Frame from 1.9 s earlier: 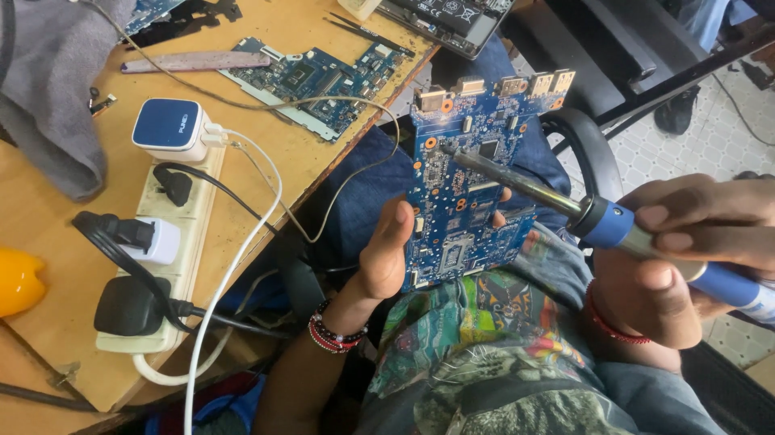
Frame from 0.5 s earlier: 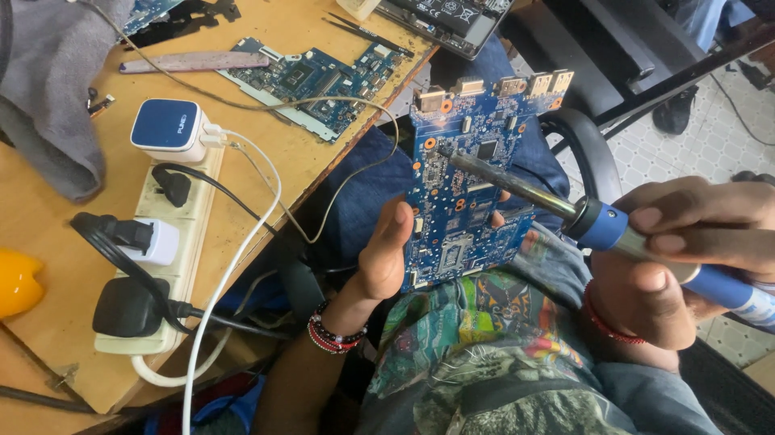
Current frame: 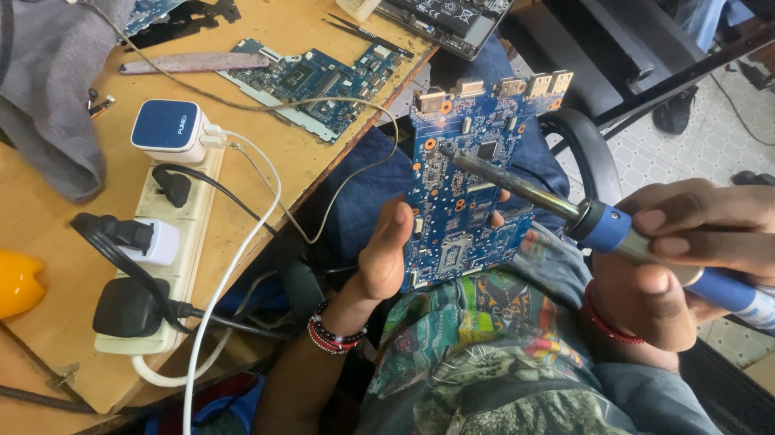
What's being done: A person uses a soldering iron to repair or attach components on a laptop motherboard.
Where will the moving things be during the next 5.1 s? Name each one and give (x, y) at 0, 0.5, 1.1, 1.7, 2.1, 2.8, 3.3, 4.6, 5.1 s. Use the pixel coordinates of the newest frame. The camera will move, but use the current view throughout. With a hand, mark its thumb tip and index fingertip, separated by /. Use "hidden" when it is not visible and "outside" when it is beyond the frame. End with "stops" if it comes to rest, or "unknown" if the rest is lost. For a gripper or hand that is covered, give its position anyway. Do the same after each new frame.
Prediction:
blue-handled soldering iron: (616, 233) (613, 232) (615, 232) (612, 236) (607, 243) (603, 239) (600, 236) (603, 232) (636, 217)
left hand: (410, 208)/(448, 206) (409, 205)/(444, 209) (411, 208)/(423, 216) (410, 207)/(434, 230) (411, 211)/(449, 219) (402, 205)/(475, 194) (402, 201)/(475, 193) (411, 200)/(443, 209) (410, 203)/(486, 189)
right hand: (650, 263)/(673, 258) (649, 262)/(676, 256) (653, 263)/(677, 256) (645, 266)/(669, 267) (647, 297)/(656, 264) (634, 261)/(650, 265) (651, 282)/(647, 251) (642, 268)/(654, 260) (676, 246)/(684, 249)

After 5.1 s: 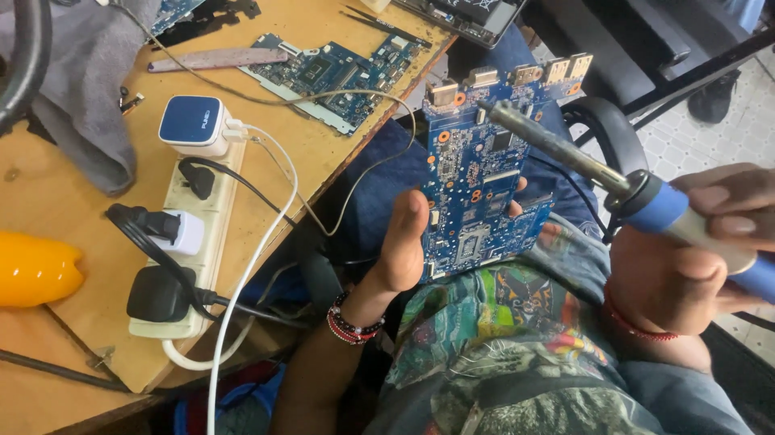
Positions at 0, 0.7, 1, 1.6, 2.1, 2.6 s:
blue-handled soldering iron: (664, 211) (632, 212) (630, 213) (631, 207) (617, 215) (613, 228)
right hand: (707, 242)/(717, 245) (662, 251)/(702, 243) (665, 250)/(704, 238) (657, 241)/(696, 232) (641, 248)/(688, 239) (633, 236)/(682, 247)

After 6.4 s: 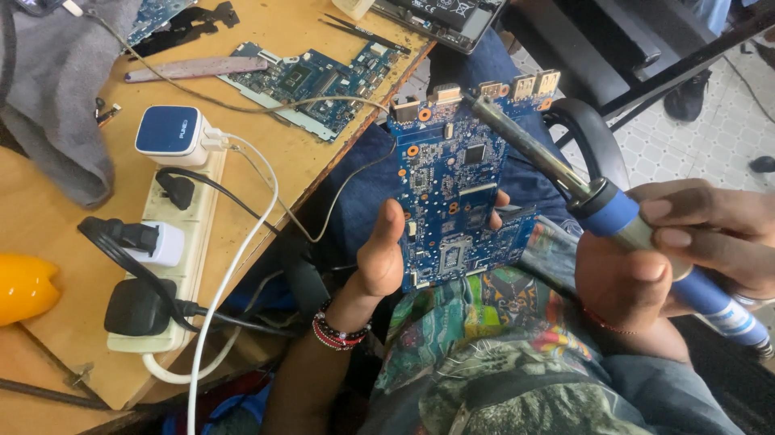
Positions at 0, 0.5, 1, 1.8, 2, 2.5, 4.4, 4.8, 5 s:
blue-handled soldering iron: (616, 219) (627, 232) (630, 224) (628, 231) (627, 231) (614, 235) (583, 235) (559, 232) (559, 234)
left hand: (392, 202)/(485, 183) (389, 202)/(481, 181) (387, 206)/(481, 178) (387, 212)/(480, 181) (389, 212)/(479, 181) (392, 213)/(478, 178) (396, 218)/(463, 167) (389, 214)/(465, 171) (393, 216)/(462, 173)
right hand: (691, 207)/(671, 250) (696, 239)/(675, 252) outside/(708, 259) outside/(719, 255) outside/(714, 261) (685, 227)/(678, 267) (627, 259)/(654, 300) (581, 262)/(604, 265) (564, 223)/(636, 323)

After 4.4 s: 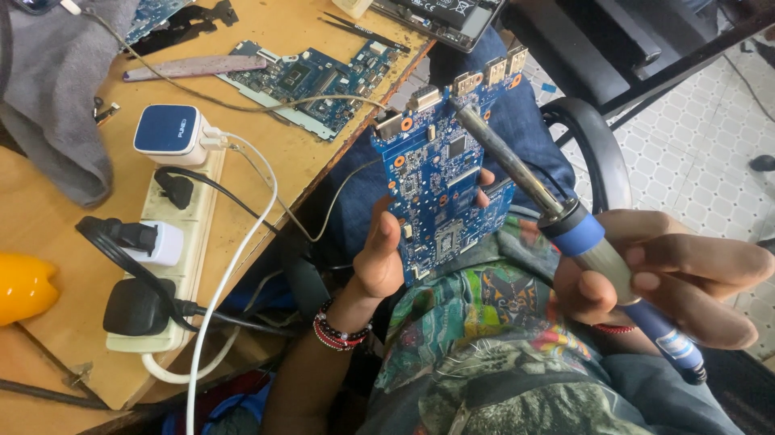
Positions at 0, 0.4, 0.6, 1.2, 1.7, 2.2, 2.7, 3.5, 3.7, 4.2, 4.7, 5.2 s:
blue-handled soldering iron: (578, 236) (555, 233) (554, 236) (548, 234) (548, 234) (550, 233) (549, 232) (556, 234) (569, 233) (578, 230) stops
left hand: (391, 219)/(458, 168) (384, 215)/(460, 172) (387, 217)/(457, 174) (387, 222)/(457, 174) (389, 222)/(455, 168) (389, 220)/(457, 166) (389, 220)/(457, 169) (399, 222)/(465, 181) (402, 226)/(464, 187) (402, 225)/(460, 185) stops
right hand: (621, 261)/(649, 301) (577, 263)/(599, 266) (559, 224)/(630, 324) (561, 237)/(618, 312) (562, 234)/(617, 305) (556, 229)/(609, 304) (565, 247)/(617, 300) (582, 258)/(614, 295) (562, 237)/(578, 284) (594, 284)/(613, 287) (593, 259)/(626, 305) (592, 255)/(587, 299)

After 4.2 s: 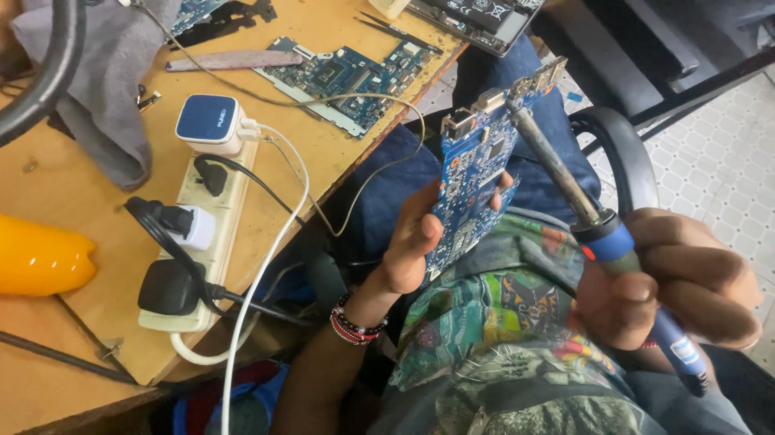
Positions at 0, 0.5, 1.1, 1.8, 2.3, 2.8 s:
blue laptop motherboard: (480, 176) (478, 176) (479, 177) (478, 175) (467, 172) (465, 170)
blue-handled soldering iron: (607, 240) (606, 240) (606, 241) (603, 239) (591, 234) (596, 231)
left hand: (429, 226)/(488, 188) (430, 225)/(487, 186) (431, 226)/(487, 185) (430, 224)/(489, 186) (409, 198)/(481, 166) (404, 195)/(487, 166)
right hand: (620, 296)/(642, 300) (623, 270)/(658, 319) (621, 267)/(616, 311) (614, 267)/(607, 308) (627, 265)/(657, 288) (629, 261)/(668, 288)

